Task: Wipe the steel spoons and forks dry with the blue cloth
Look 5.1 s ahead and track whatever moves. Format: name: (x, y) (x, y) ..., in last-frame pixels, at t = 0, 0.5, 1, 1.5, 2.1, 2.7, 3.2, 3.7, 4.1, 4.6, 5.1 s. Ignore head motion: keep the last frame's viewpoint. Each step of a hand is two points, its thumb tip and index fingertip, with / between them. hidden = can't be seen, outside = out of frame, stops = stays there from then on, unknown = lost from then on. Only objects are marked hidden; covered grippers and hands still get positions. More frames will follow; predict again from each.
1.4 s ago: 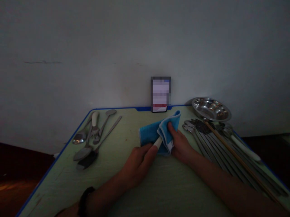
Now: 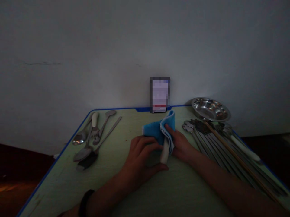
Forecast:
blue cloth: (161, 130) (159, 136) (159, 139) (161, 133) (160, 128) (161, 141) (153, 154) (156, 151) (156, 155) (156, 154) (160, 153)
steel fork with white handle: (166, 147) (165, 148) (163, 150) (158, 132) (160, 139) (156, 125) (159, 154) (158, 160) (154, 154) (146, 144) (140, 134)
left hand: (165, 166)/(162, 148) (162, 161)/(153, 138) (162, 161)/(150, 131) (150, 141)/(152, 133) (156, 148)/(155, 142) (135, 135)/(139, 136) (141, 135)/(143, 138) (146, 139)/(144, 146) (138, 133)/(137, 140) (144, 135)/(144, 144) (138, 129)/(143, 139)
right hand: (166, 124)/(161, 129) (166, 124)/(161, 129) (163, 127)/(155, 132) (171, 119)/(157, 125) (166, 125)/(159, 125) (160, 136)/(158, 137) (157, 138)/(159, 148) (159, 136)/(158, 143) (158, 138)/(160, 147) (152, 147)/(153, 150) (154, 146)/(159, 152)

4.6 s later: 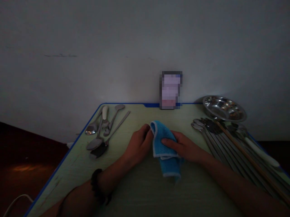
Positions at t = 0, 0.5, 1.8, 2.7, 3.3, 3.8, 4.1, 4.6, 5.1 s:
blue cloth: (165, 149) (169, 148) (184, 115) (190, 87) (178, 107) (183, 92) (183, 89) (183, 94) (183, 91)
steel fork with white handle: (156, 138) (149, 129) (154, 93) (158, 89) (160, 110) (163, 99) (164, 97) (162, 100) (162, 100)
left hand: (153, 129)/(153, 138) (148, 123)/(152, 133) (154, 87)/(156, 98) (162, 91)/(163, 101) (168, 110)/(163, 128) (168, 102)/(164, 119) (171, 100)/(164, 118) (170, 99)/(165, 114) (174, 101)/(172, 108)
right hand: (162, 142)/(162, 145) (164, 141)/(168, 148) (180, 105)/(175, 110) (205, 75)/(191, 94) (177, 98)/(176, 109) (188, 81)/(186, 93) (183, 82)/(181, 85) (176, 100)/(187, 70) (180, 104)/(171, 102)

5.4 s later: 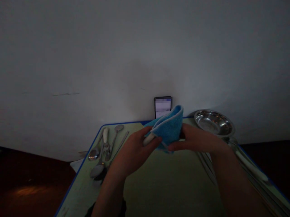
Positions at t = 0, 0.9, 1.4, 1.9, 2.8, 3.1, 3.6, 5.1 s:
blue cloth: (169, 127) (175, 140) (178, 145) (165, 142) (187, 144) (174, 153) (173, 147) (167, 154)
steel fork with white handle: (152, 136) (154, 147) (154, 142) (153, 142) (147, 143) (151, 143) stops
left hand: (162, 138)/(162, 135) (158, 155)/(156, 156) (156, 147)/(155, 155) (155, 145)/(154, 155) (148, 150)/(146, 158) (150, 152)/(146, 161) (149, 149)/(145, 159) (151, 150)/(149, 159)
right hand: (170, 149)/(162, 134) (177, 133)/(177, 136) (173, 137)/(170, 128) (169, 138)/(166, 128) (182, 134)/(174, 128) (174, 142)/(162, 133) (177, 141)/(165, 131) (175, 146)/(166, 138)

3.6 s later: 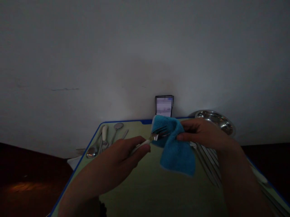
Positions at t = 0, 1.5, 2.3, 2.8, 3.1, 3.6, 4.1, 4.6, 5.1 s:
blue cloth: (174, 146) (168, 153) (169, 165) (177, 166) (179, 159) (167, 160) (168, 156) (163, 155) (164, 150)
steel fork with white handle: (149, 140) (151, 141) (155, 144) (156, 147) (150, 145) stops
left hand: (150, 148)/(146, 158) (152, 149)/(149, 158) (157, 150)/(155, 157) (156, 153)/(153, 161) (150, 152)/(146, 162) (153, 155)/(151, 161) (150, 153)/(145, 164) (151, 153)/(148, 158) (151, 156)/(151, 157)
right hand: (179, 140)/(167, 130) (177, 145)/(167, 137) (167, 141)/(166, 144) (172, 143)/(175, 147) (177, 141)/(178, 144) (173, 147)/(163, 143) (178, 149)/(175, 150) (171, 143)/(168, 145) (178, 144)/(171, 146)

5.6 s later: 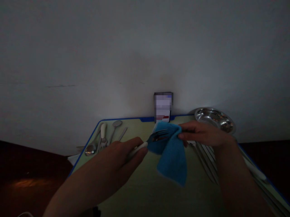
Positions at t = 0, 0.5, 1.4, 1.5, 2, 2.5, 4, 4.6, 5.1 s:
blue cloth: (170, 153) (172, 158) (162, 159) (161, 160) (161, 165) (162, 166) (160, 159) (163, 166) (181, 154)
steel fork with white handle: (148, 142) (148, 142) (147, 139) (147, 140) (147, 143) (147, 145) (147, 145) (148, 146) (133, 145)
left hand: (146, 154)/(144, 158) (148, 152)/(146, 154) (145, 147)/(143, 151) (145, 146)/(143, 153) (145, 150)/(145, 157) (145, 151)/(145, 160) (146, 152)/(146, 160) (146, 154)/(145, 158) (135, 155)/(133, 163)
right hand: (179, 138)/(177, 143) (178, 141)/(176, 146) (161, 134)/(161, 139) (161, 135)/(162, 141) (166, 140)/(165, 144) (163, 149)/(162, 147) (164, 149)/(160, 145) (165, 144)/(164, 147) (181, 137)/(180, 140)

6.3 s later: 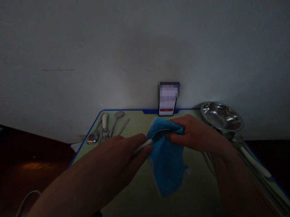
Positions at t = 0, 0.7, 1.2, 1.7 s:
blue cloth: (166, 156) (173, 147) (173, 158) (177, 160)
right hand: (170, 137)/(169, 140) (180, 132)/(178, 133) (182, 147)/(170, 136) (183, 147)/(167, 131)

